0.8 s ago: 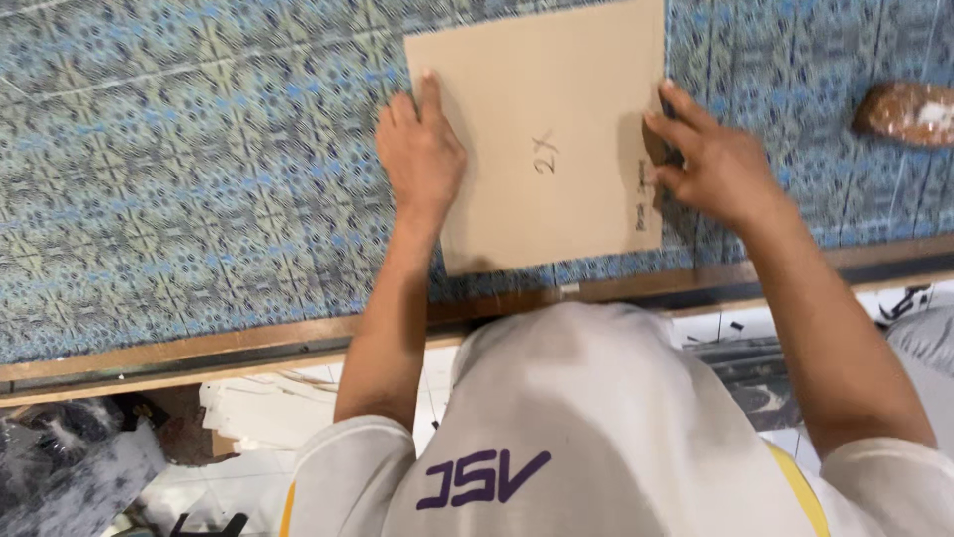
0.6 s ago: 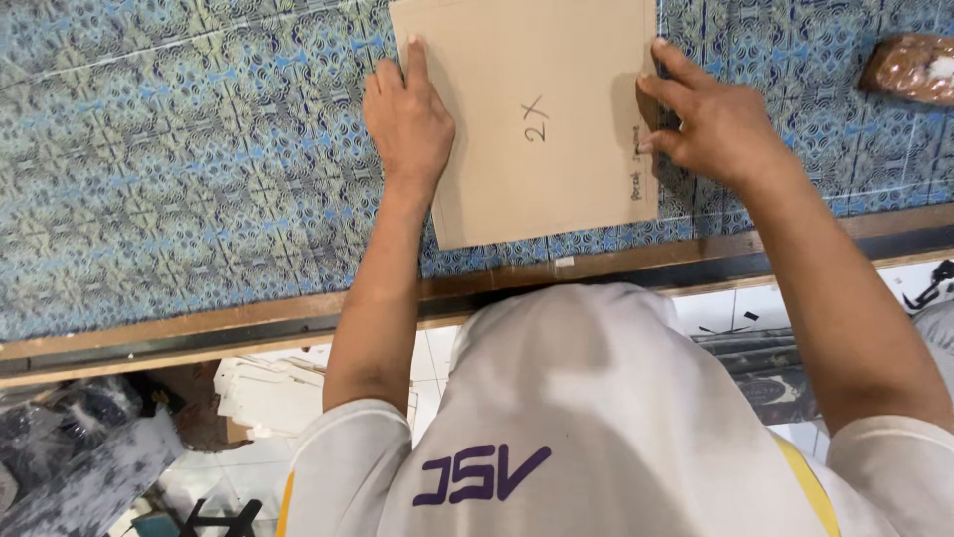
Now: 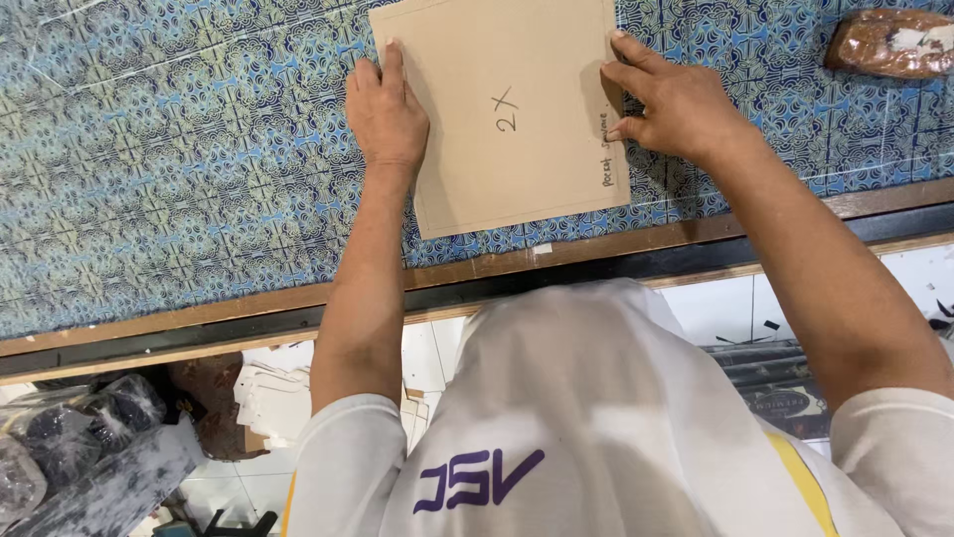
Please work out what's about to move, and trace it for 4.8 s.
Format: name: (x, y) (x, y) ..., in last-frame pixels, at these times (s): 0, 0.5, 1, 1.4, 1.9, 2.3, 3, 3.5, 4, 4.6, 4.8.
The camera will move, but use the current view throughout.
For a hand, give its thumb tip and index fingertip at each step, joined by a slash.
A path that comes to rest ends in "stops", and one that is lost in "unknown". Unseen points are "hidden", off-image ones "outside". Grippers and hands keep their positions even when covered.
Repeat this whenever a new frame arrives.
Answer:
brown cardboard template marked 2X: (504, 101) (517, 93) (511, 79) (503, 85) (501, 75) (505, 65) (482, 112) stops
plastic-wrapped brown weight: (894, 43) (894, 43) (894, 43) (894, 43) (894, 43) (894, 43) (894, 43) (851, 31) (562, 78) (547, 96) (579, 82)
left hand: (401, 83)/(393, 41) (399, 77)/(397, 40) (393, 75)/(392, 40) (388, 77)/(386, 43) (385, 77)/(383, 40) (404, 74)/(386, 39) (532, 109)/(509, 43) (536, 108)/(511, 43) (502, 109)/(495, 58) (470, 135)/(453, 104) (489, 163)/(469, 129)
right hand: (613, 135)/(612, 66) (614, 140)/(613, 63) (605, 147)/(607, 64) (598, 147)/(599, 69) (595, 149)/(594, 68) (596, 144)/(596, 61) (685, 104)/(707, 20) (847, 81)/(889, 6) (552, 119)/(594, 64) (528, 136)/(566, 61) (553, 84)/(583, 28)

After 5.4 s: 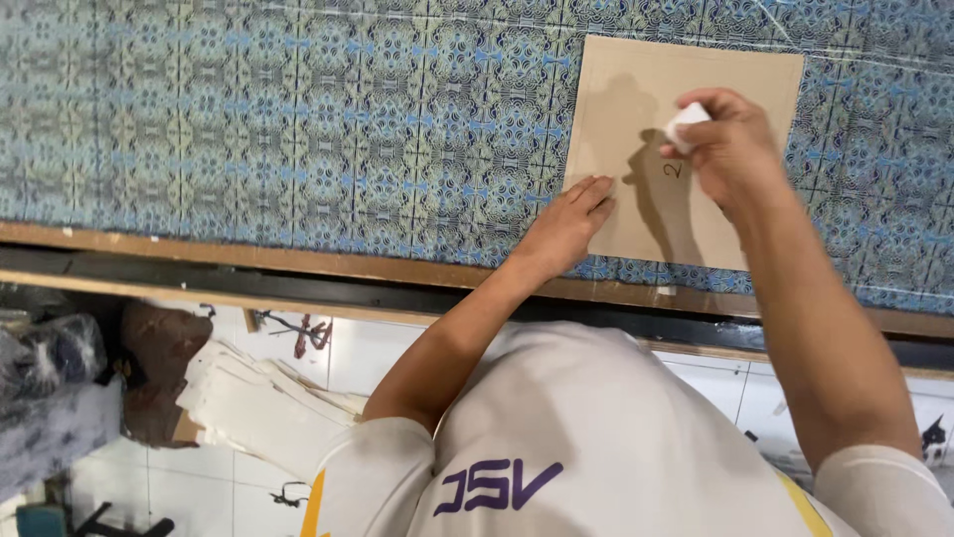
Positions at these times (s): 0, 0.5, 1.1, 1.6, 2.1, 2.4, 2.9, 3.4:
plastic-wrapped brown weight: (747, 145) (786, 143) stops
white tailor's chalk: (687, 125) (679, 121) (632, 45) (642, 39) stops
left hand: (580, 229)/(608, 200) (586, 235)/(595, 200) (587, 241)/(589, 199) (588, 243)/(591, 204) (592, 245)/(594, 206) (591, 246)/(590, 207) (592, 245)/(592, 207) (599, 249)/(600, 211)
right hand: (682, 124)/(683, 100) (668, 110)/(676, 108) (622, 58)/(627, 35) (619, 59)/(632, 37) (623, 62)/(637, 45) (629, 54)/(633, 40) (630, 50)/(633, 47) (640, 40)/(643, 43)

